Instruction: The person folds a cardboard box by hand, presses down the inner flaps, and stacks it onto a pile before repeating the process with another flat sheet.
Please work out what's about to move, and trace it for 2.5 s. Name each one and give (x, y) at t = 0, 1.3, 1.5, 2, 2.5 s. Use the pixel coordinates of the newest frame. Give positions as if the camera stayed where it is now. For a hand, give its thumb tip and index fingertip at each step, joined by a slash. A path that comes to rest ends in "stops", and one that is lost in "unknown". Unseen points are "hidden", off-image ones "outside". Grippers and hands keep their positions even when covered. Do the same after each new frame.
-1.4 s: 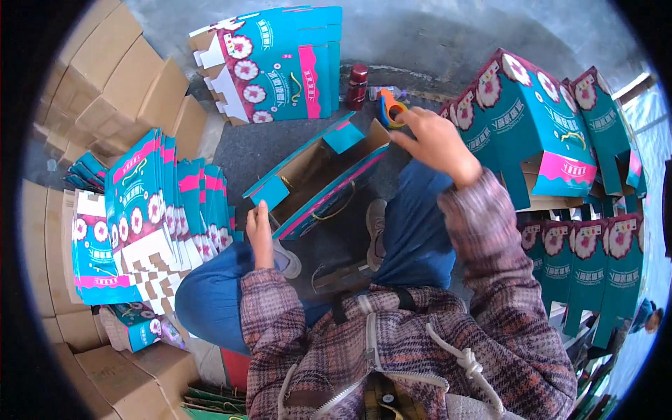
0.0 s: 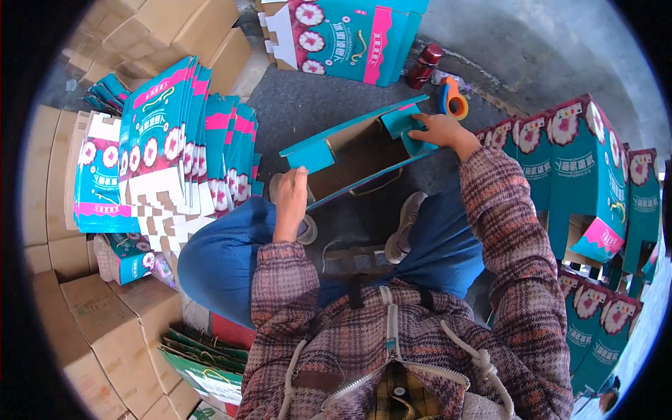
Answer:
teal and pink cardboard box: (359, 152) (374, 156) (373, 156) (365, 155) (366, 158)
left hand: (299, 167)/(303, 178) (284, 169)/(301, 174) (279, 170)/(297, 174) (281, 166)/(290, 161) (319, 179)/(313, 169)
right hand: (409, 136)/(413, 115) (431, 92)/(434, 109) (423, 131)/(423, 106) (416, 143)/(420, 115) (411, 132)/(419, 142)

